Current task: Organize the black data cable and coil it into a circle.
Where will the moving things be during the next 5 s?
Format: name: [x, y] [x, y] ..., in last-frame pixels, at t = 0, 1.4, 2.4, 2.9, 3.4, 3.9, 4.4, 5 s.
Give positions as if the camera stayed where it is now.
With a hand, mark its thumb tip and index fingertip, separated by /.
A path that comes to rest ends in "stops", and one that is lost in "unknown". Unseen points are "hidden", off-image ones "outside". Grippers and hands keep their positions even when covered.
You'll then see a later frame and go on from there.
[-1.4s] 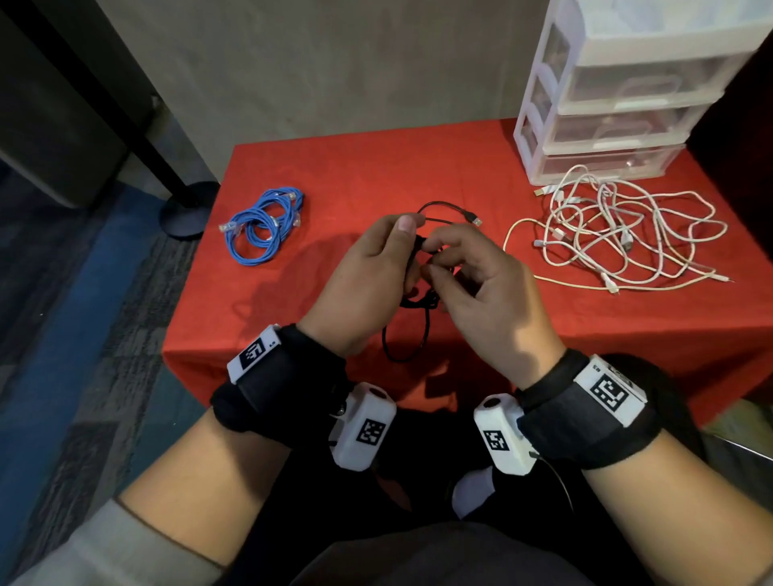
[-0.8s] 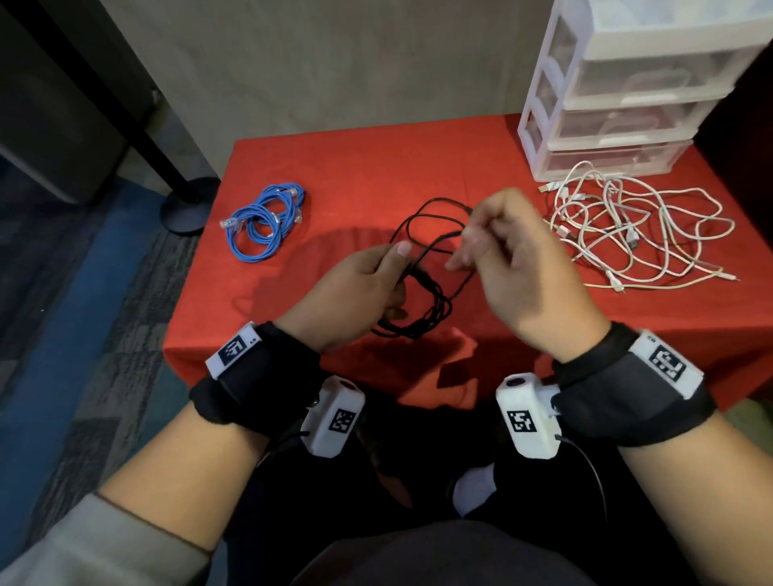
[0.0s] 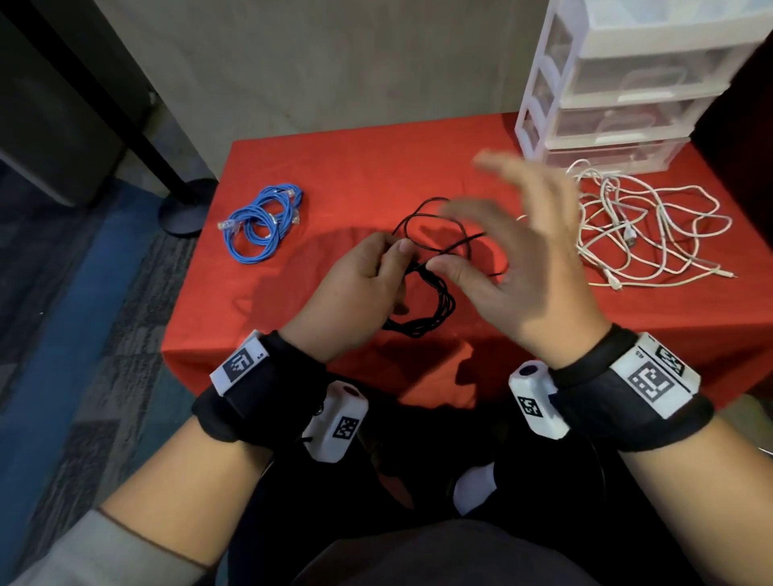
black data cable: [425, 300] [428, 283] [368, 240] [423, 241] [429, 257] [433, 281] [444, 252] [433, 256]
left hand: [405, 240]/[414, 262] [394, 232]/[398, 267] [319, 213]/[350, 231] [378, 217]/[385, 250] [388, 228]/[398, 255] [409, 240]/[421, 269] [372, 206]/[409, 224] [408, 248]/[419, 247]
right hand: [432, 254]/[444, 214] [436, 244]/[437, 227] [455, 284]/[455, 289] [419, 256]/[433, 272] [428, 275]/[416, 266] [451, 311]/[449, 323] [450, 276]/[448, 269] [430, 285]/[434, 279]

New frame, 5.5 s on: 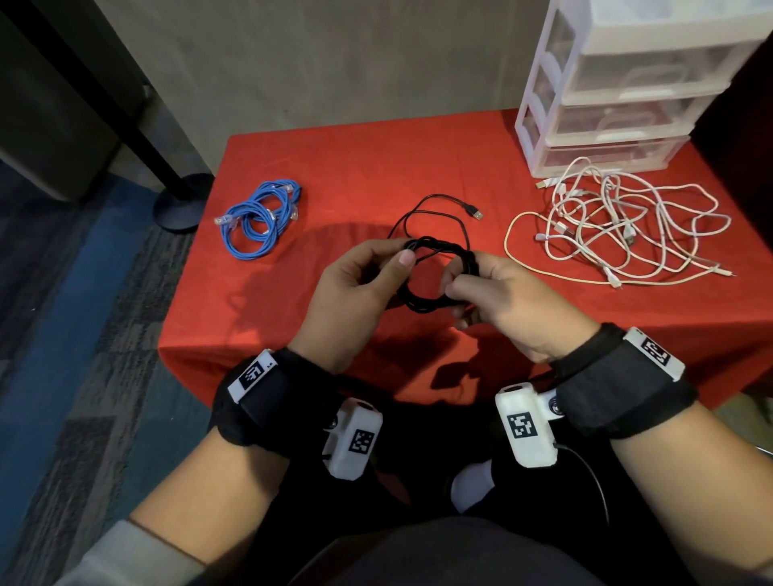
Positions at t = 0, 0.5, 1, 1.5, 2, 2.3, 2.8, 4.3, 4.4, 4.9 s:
black data cable: [435, 273] [421, 297] [425, 308] [422, 318] [418, 306] [422, 294] [423, 299] [431, 309] stops
left hand: [406, 258]/[416, 253] [396, 277]/[420, 272] [409, 290]/[430, 274] [397, 301]/[408, 292] [396, 283]/[399, 275] [406, 263]/[404, 271] [401, 259]/[405, 245] [434, 294]/[428, 262] [428, 289]/[430, 267] [415, 271]/[425, 266]
right hand: [444, 289]/[442, 288] [436, 305]/[436, 309] [424, 281]/[418, 272] [425, 299]/[419, 293] [429, 300]/[435, 294] [431, 276]/[439, 268] [433, 274]/[420, 250] [431, 293]/[435, 281] [431, 294]/[432, 275] [443, 265]/[438, 252]

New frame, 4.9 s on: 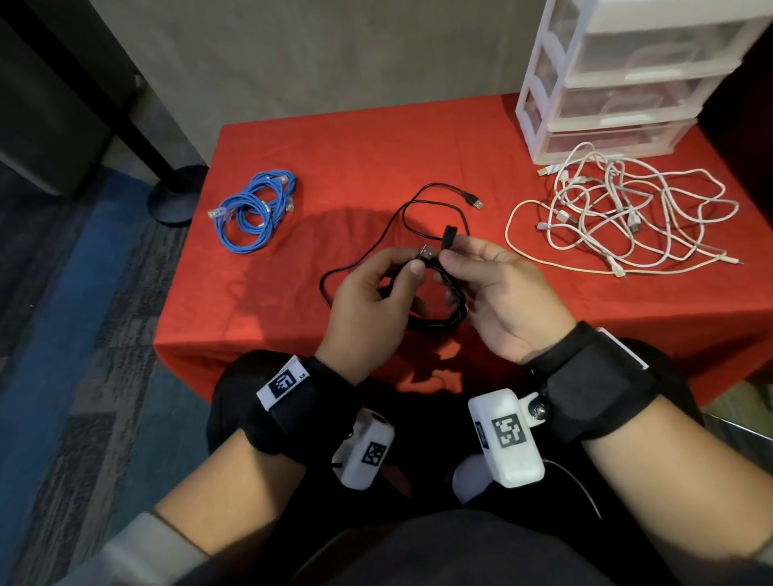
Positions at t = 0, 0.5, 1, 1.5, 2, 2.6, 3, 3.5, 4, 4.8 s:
black data cable: [432, 300] [432, 315] [432, 313] [419, 296] [406, 286] [226, 261] [220, 263] stops
black data cable: [405, 215] [405, 215] [405, 215] [405, 215] [405, 215] [405, 215] [396, 236] [432, 247] [439, 238] [508, 150]
left hand: [415, 263]/[425, 258] [416, 268]/[429, 265] [424, 277]/[442, 269] [414, 264]/[414, 248] [381, 283]/[387, 280] [219, 256]/[217, 261] [291, 243]/[289, 239] [374, 275]/[377, 269] [317, 224]/[329, 232] [352, 195]/[366, 228]
right hand: [443, 257]/[438, 243] [434, 280]/[426, 276] [445, 272]/[431, 261] [438, 267]/[426, 242] [429, 267]/[426, 258] [435, 255]/[445, 223] [445, 258]/[442, 264] [491, 210]/[482, 214] [542, 179]/[539, 178] [542, 155]/[533, 144]

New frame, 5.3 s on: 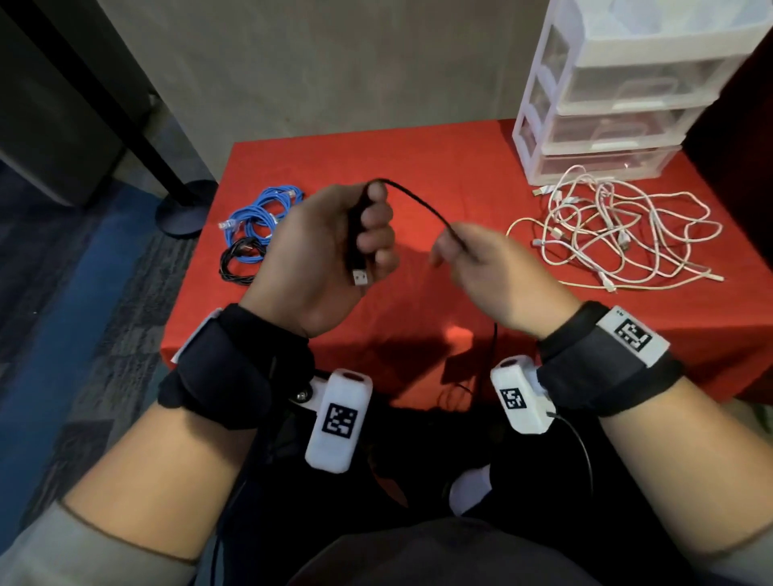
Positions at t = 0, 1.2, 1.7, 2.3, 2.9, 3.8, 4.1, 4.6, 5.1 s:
black data cable: [435, 214] [462, 264] [433, 303] [425, 318] [414, 280] [416, 275] [387, 253] [408, 300] [417, 306]
left hand: [369, 191]/[378, 197] [412, 282]/[441, 268] [407, 276]/[400, 272] [404, 265]/[424, 286] [393, 258]/[406, 272] [401, 272]/[414, 295] [365, 232]/[381, 247] [400, 269]/[399, 283] [411, 293]/[420, 320]
right hand: [441, 248]/[434, 264] [426, 245]/[433, 239] [413, 253]/[422, 248] [410, 272]/[410, 257] [424, 245]/[433, 258] [423, 247]/[441, 251] [451, 263]/[438, 269] [413, 310]/[407, 319] [430, 289]/[428, 293]

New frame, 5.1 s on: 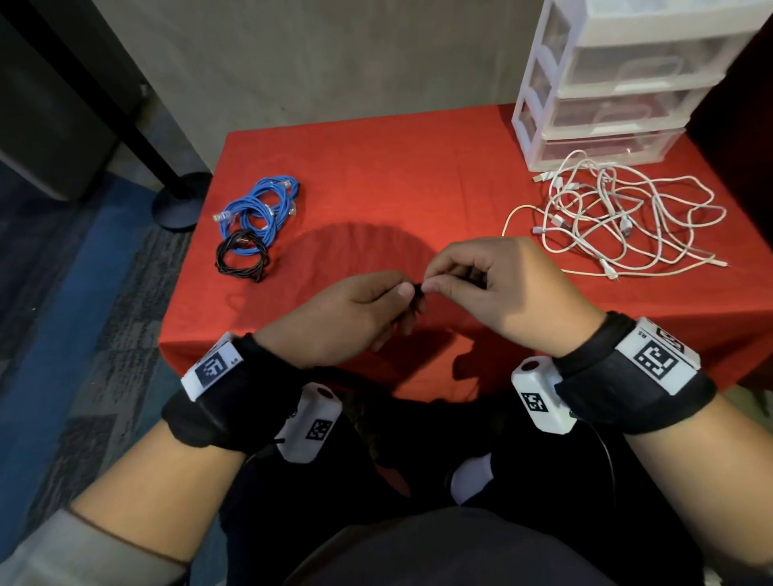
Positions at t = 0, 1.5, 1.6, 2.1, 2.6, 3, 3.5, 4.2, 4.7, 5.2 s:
black data cable: [415, 296] [414, 272] [408, 261] [413, 273] [419, 281] [420, 266] [430, 272] [416, 259] [421, 240] [429, 256]
left hand: [409, 283]/[418, 310] [404, 247]/[414, 263] [396, 238]/[407, 253] [403, 245]/[409, 265] [411, 270]/[408, 288] [404, 242]/[414, 273] [407, 245]/[410, 267] [385, 224]/[406, 239] [393, 211]/[414, 228] [412, 211]/[419, 237]
right hand: [428, 279]/[427, 283] [434, 244]/[438, 245] [429, 249]/[424, 246] [442, 237]/[449, 263] [443, 255]/[457, 274] [421, 270]/[412, 260] [435, 275]/[440, 286] [437, 250]/[430, 264] [438, 247]/[444, 223] [438, 284]/[434, 268]

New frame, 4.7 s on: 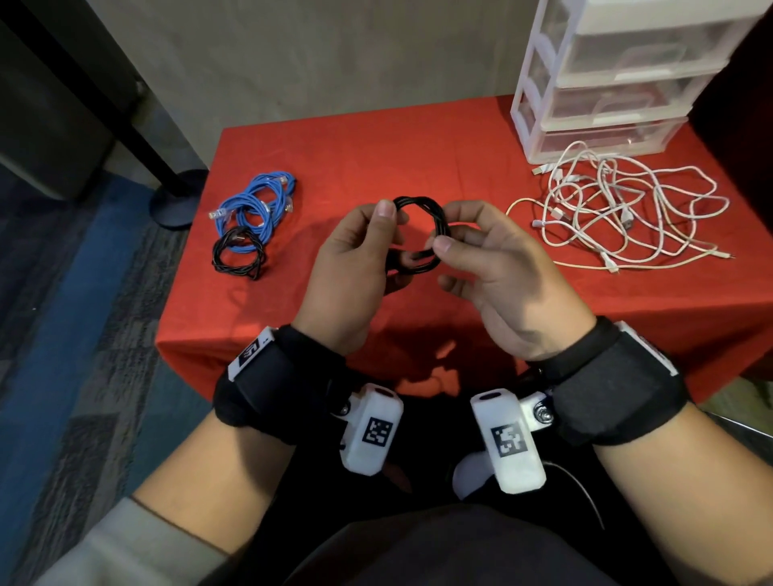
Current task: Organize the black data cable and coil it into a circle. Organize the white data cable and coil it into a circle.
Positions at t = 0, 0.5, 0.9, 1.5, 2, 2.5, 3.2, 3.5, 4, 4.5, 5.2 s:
black data cable: [417, 236] [426, 251] [415, 255] [418, 256] [431, 251] [320, 249] [228, 268] stops
white data cable: [574, 266] [574, 266] [574, 266] [574, 266] [574, 266] [574, 266] [574, 266] [511, 225] [526, 259] [466, 228] [474, 78]
left hand: [389, 206]/[410, 224] [408, 206]/[415, 233] [401, 217]/[409, 244] [393, 244]/[404, 253] [418, 284]/[414, 284] [318, 263]/[311, 267] [254, 286]/[230, 284] [315, 274]/[312, 267] [473, 287]/[487, 266] [298, 221]/[306, 236] [312, 228]/[330, 250]
right hand: [435, 243]/[441, 218] [436, 281]/[431, 264] [428, 277]/[426, 261] [428, 273]/[432, 263] [439, 268]/[444, 258] [437, 275]/[431, 273] [443, 290]/[440, 299] [522, 241]/[521, 241] [497, 289]/[486, 288] [579, 262]/[574, 263] [599, 141]/[570, 174]

